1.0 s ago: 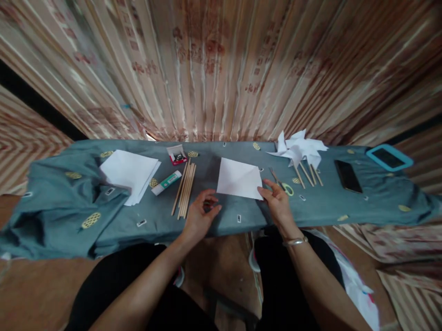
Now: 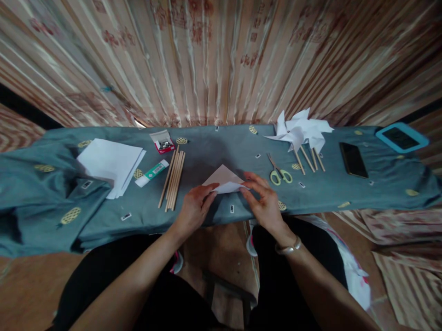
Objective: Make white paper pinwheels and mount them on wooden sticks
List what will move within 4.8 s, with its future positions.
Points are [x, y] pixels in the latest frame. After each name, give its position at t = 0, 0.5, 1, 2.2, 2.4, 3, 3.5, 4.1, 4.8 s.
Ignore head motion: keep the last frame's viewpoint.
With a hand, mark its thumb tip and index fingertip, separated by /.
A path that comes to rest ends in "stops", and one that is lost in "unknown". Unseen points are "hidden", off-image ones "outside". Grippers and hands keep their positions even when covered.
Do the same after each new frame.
left hand: [216, 193]/[219, 184] [227, 218]/[229, 196] [226, 219]/[224, 195] [226, 219]/[223, 195] [226, 219]/[223, 195] [227, 220]/[223, 195] [227, 220]/[224, 194] [225, 218]/[223, 194] [225, 216]/[223, 191]
right hand: [242, 189]/[238, 187] [236, 179]/[234, 180] [234, 178]/[233, 176] [234, 177]/[233, 176] [234, 177]/[233, 175] [229, 186]/[237, 172] [226, 188]/[236, 173] stops

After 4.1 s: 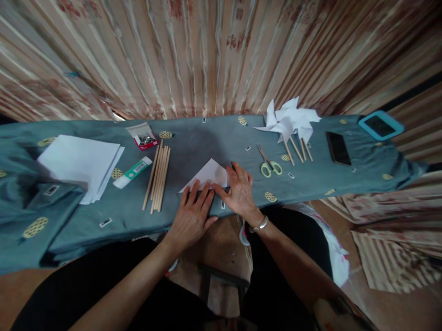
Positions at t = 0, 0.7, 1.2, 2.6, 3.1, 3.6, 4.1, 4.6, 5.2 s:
left hand: [216, 214]/[214, 191] [216, 212]/[213, 187] [219, 212]/[213, 189] [212, 210]/[207, 191] [198, 210]/[193, 193] [198, 209]/[192, 194] [197, 208]/[192, 194] [190, 204]/[186, 193] [196, 190]/[191, 175]
right hand: [214, 184]/[226, 168] [214, 183]/[226, 167] [213, 183]/[226, 167] [243, 182]/[249, 169] [247, 183]/[248, 170] [242, 180]/[245, 169] [242, 182]/[241, 170] [242, 182]/[239, 171] [233, 184]/[235, 174]

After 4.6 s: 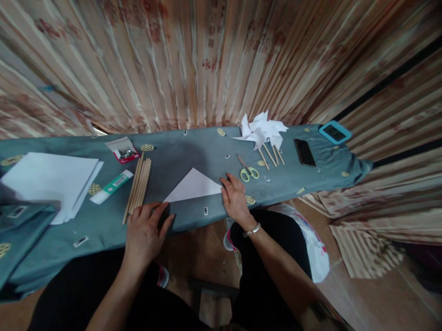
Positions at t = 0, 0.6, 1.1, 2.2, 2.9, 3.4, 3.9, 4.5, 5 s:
white square paper sheet: [193, 187] [195, 187] [198, 186] [199, 191] [198, 188] [199, 189] [205, 194] [203, 197] [202, 197]
left hand: [173, 214]/[169, 204] [179, 200]/[174, 186] [178, 198]/[178, 183] [187, 202]/[188, 189] [189, 208]/[194, 204] [185, 207]/[196, 199] [193, 212]/[202, 207] [193, 214]/[197, 209] [188, 209]/[189, 196]
right hand: [224, 188]/[221, 179] [215, 191]/[217, 182] [213, 192]/[216, 179] [211, 197]/[210, 200] [220, 192]/[215, 194] [226, 201]/[213, 192] [226, 199]/[212, 189] [222, 203]/[218, 203] [218, 195]/[219, 196]

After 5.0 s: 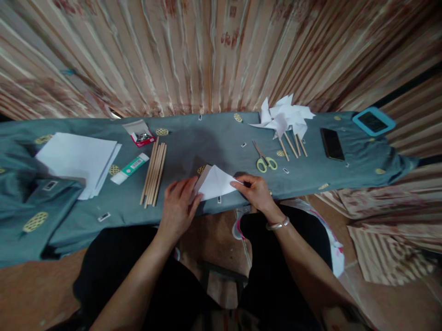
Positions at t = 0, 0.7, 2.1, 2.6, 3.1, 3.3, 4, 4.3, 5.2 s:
left hand: [201, 195]/[202, 182] [221, 205]/[220, 185] [221, 200]/[217, 181] [221, 200]/[218, 181] [223, 202]/[218, 182] [223, 202]/[217, 182] [222, 202]/[216, 182] [222, 203]/[216, 182] [221, 205]/[223, 186]
right hand: [231, 183]/[232, 185] [228, 178]/[229, 180] [226, 173]/[227, 177] [226, 174]/[226, 173] [221, 186]/[229, 167] [220, 188]/[230, 168] [222, 186]/[231, 168] [225, 186]/[234, 168] [239, 182]/[240, 170]

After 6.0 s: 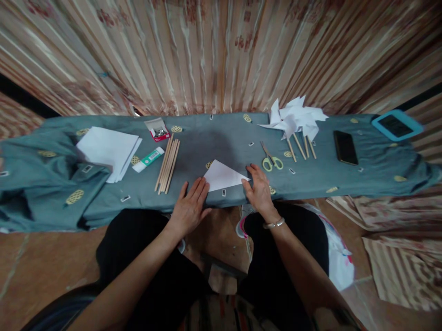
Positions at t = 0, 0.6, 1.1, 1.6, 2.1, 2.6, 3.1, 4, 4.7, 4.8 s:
white square paper sheet: [219, 177] [219, 179] [218, 177] [218, 179] [218, 178] [221, 179] [220, 184] [221, 167] [217, 179] [218, 181]
left hand: [209, 206]/[209, 184] [198, 211]/[198, 190] [197, 210]/[197, 190] [194, 214]/[193, 194] [196, 213]/[194, 194] [195, 211]/[192, 190] [187, 205]/[181, 190] [211, 158]/[209, 159] [212, 164]/[212, 165] [212, 164]/[213, 166]
right hand: [244, 179]/[246, 167] [244, 179]/[245, 168] [247, 179]/[245, 168] [250, 179]/[245, 168] [240, 178]/[241, 170] [241, 181]/[241, 179] [240, 185]/[240, 176] [236, 174]/[235, 171] [271, 159]/[271, 154] [272, 162]/[274, 156]

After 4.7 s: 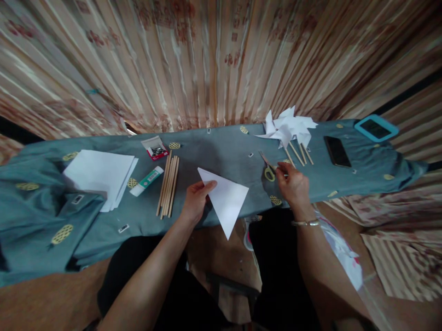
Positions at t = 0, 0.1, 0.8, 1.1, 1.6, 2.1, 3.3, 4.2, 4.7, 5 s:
white square paper sheet: [226, 198] [226, 199] [219, 207] [216, 209] [212, 209] [217, 213] [218, 217] [226, 223] [239, 204] [232, 191]
green-handled scissors: [271, 168] [271, 168] [244, 184] [240, 199] [239, 202] [237, 203] [238, 206] [245, 208] [259, 179] [262, 171]
left hand: [220, 182]/[218, 182] [220, 183]/[219, 183] [218, 184]/[217, 186] [218, 184]/[217, 187] [217, 182]/[215, 186] [221, 187]/[218, 192] [224, 190]/[223, 195] [236, 195]/[233, 201] [233, 184]/[230, 190] [222, 179]/[219, 185]
right hand: [275, 170]/[273, 164] [275, 172]/[276, 165] [245, 194]/[240, 184] [241, 207]/[230, 200] [240, 206]/[229, 204] [235, 209]/[225, 203] [234, 211]/[224, 203] [242, 209]/[230, 206] [260, 187]/[262, 177] [265, 178]/[270, 169]

